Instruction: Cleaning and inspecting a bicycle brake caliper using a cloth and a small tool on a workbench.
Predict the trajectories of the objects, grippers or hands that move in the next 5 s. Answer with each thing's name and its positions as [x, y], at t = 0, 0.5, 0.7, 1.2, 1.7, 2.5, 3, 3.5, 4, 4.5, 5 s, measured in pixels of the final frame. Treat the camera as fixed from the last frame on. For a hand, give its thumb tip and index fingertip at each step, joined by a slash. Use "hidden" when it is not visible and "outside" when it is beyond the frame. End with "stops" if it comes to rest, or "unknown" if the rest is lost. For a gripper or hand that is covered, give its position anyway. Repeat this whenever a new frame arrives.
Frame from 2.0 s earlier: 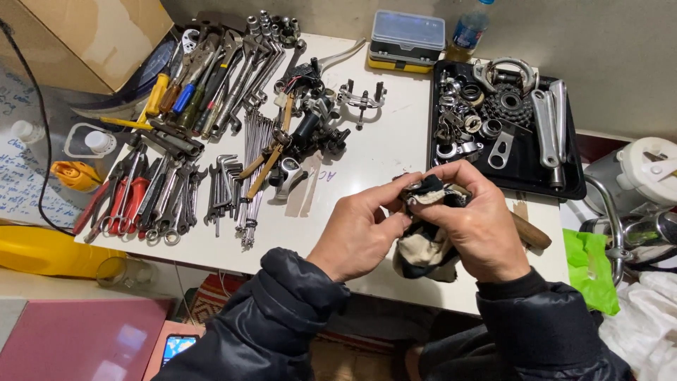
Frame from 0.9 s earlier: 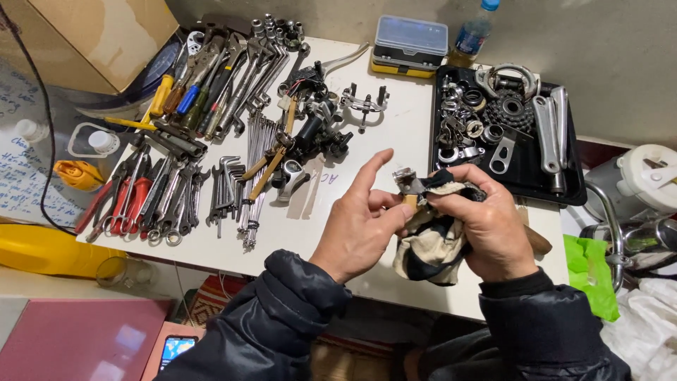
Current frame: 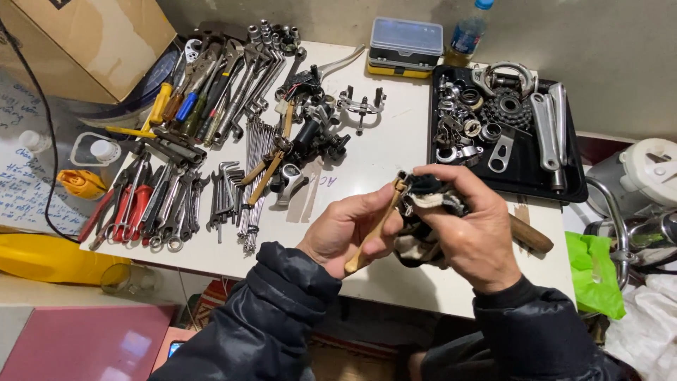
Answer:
black and cream striped cloth: [425, 220] [429, 223] [430, 219] [417, 226] [414, 227] [416, 229] [418, 232] [423, 224] [432, 213] [416, 229] [420, 220]
left hand: [391, 183]/[402, 208] [388, 173]/[410, 190] [384, 170]/[401, 184] [394, 176]/[400, 192] [387, 171]/[394, 195] [390, 174]/[408, 188] [386, 176]/[402, 188] [382, 172]/[402, 183] [383, 173]/[401, 182] [388, 179]/[404, 188] [378, 169]/[400, 178]
right hand: [413, 204]/[419, 165] [415, 206]/[417, 176] [428, 194]/[428, 165] [417, 210]/[401, 183] [415, 217]/[406, 192] [426, 209]/[409, 188] [422, 213]/[403, 195] [424, 208]/[415, 184] [447, 181]/[455, 157] [426, 207]/[410, 188] [420, 201]/[419, 182]

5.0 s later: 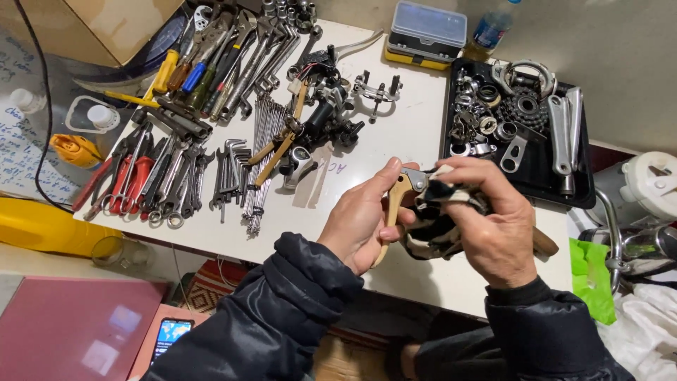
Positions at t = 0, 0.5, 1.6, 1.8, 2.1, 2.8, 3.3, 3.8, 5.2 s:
brake lever with tan handle: [395, 203] [400, 205] [400, 212] [401, 211] [396, 198] [394, 219] [398, 217] [403, 202] [389, 187]
black and cream striped cloth: [439, 215] [446, 218] [443, 217] [436, 211] [432, 206] [416, 203] [419, 202] [431, 199] [442, 208]
left hand: [399, 159]/[418, 170] [407, 162]/[428, 177] [413, 168]/[423, 186] [415, 164]/[423, 185] [398, 153]/[418, 163] [398, 159]/[416, 168] [404, 163]/[418, 174] [407, 159]/[423, 163] [380, 149]/[402, 154]
right hand: [439, 195]/[441, 176] [443, 196]/[452, 180] [444, 213]/[436, 169] [444, 203]/[434, 181] [439, 196]/[432, 181] [426, 187]/[416, 173] [434, 186]/[422, 172] [442, 184]/[437, 170] [466, 173]/[466, 163]

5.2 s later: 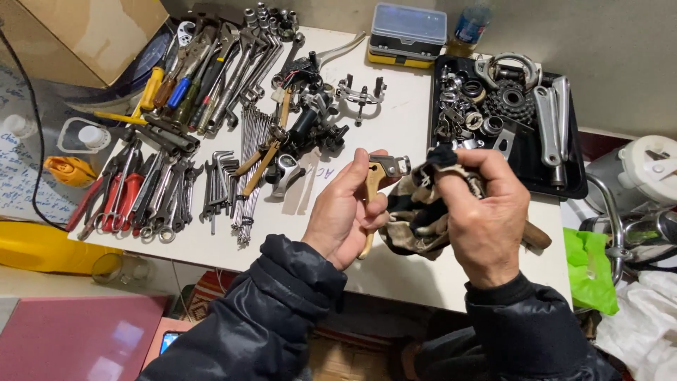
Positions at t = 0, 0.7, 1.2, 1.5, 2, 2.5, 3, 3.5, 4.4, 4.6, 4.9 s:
brake lever with tan handle: [373, 188] [375, 197] [382, 204] [375, 198] [372, 190] [378, 193] [386, 204] [388, 204] [366, 180] [353, 172] [335, 162]
black and cream striped cloth: [425, 206] [404, 203] [411, 202] [412, 222] [427, 196] [424, 194] [417, 222] [421, 227] [420, 191] [429, 182] [425, 181]
left hand: [360, 151]/[384, 154] [372, 151]/[391, 164] [379, 160]/[394, 178] [371, 155]/[390, 159] [356, 158]/[381, 164] [373, 155]/[392, 170] [389, 160]/[401, 186] [388, 164]/[402, 173] [397, 201]/[383, 164] [389, 190]/[371, 154] [364, 175]/[352, 146]
right hand: [446, 170]/[446, 160] [414, 185]/[402, 172] [425, 181]/[413, 168] [416, 203]/[406, 190] [456, 165]/[461, 154] [442, 168]/[449, 155] [418, 189]/[417, 166] [427, 197]/[417, 174] [460, 162]/[459, 146] [480, 159]/[482, 149] [485, 161]/[490, 143]

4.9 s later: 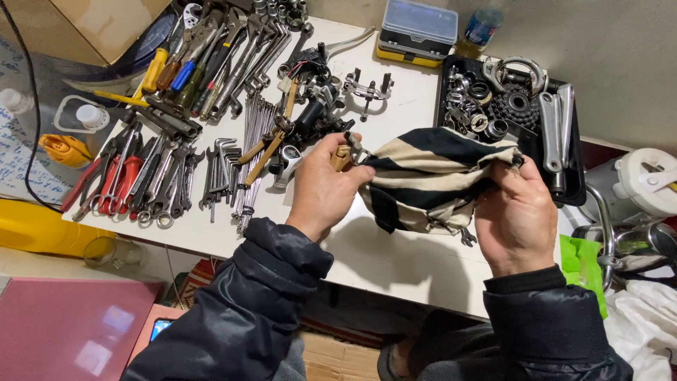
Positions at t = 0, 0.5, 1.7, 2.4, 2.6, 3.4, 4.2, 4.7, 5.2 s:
brake lever with tan handle: [343, 156] [346, 151] hidden hidden hidden [387, 182] [411, 204] [410, 202] [411, 190]
black and cream striped cloth: [432, 180] [426, 202] [417, 180] [409, 187] [416, 192] [439, 182] [450, 219] [446, 222] [451, 200]
left hand: [371, 170]/[361, 141] [380, 167]/[364, 134] [386, 149]/[408, 192] [381, 150]/[393, 184] [395, 150]/[406, 186] [415, 183]/[401, 150] [430, 223]/[438, 183] [426, 218]/[434, 178] [418, 201]/[422, 168]
right hand: [493, 163]/[499, 145] [472, 164]/[467, 148] [406, 190]/[420, 167] [417, 191]/[422, 153] [429, 186]/[424, 158] [451, 175]/[443, 152] [444, 198]/[442, 171] [442, 195]/[440, 167] [456, 169]/[469, 156]

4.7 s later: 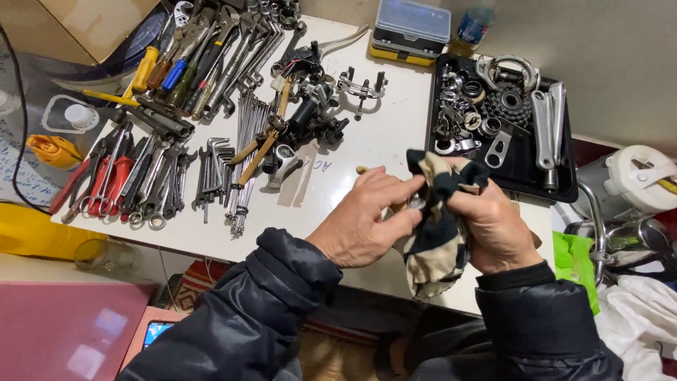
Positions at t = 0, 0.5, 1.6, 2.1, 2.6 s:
brake lever with tan handle: [402, 201] [402, 188] [373, 208] [386, 210] [386, 221]
black and cream striped cloth: [438, 220] [442, 198] [426, 238] [421, 221] [429, 215]
left hand: [417, 217]/[425, 176] [409, 200]/[413, 167] [383, 151]/[394, 183] [396, 157]/[399, 186] [409, 166]/[413, 193]
right hand: [433, 193]/[431, 165] [447, 167]/[459, 154] [423, 200]/[421, 189] [423, 203]/[422, 192] [432, 197]/[425, 181]

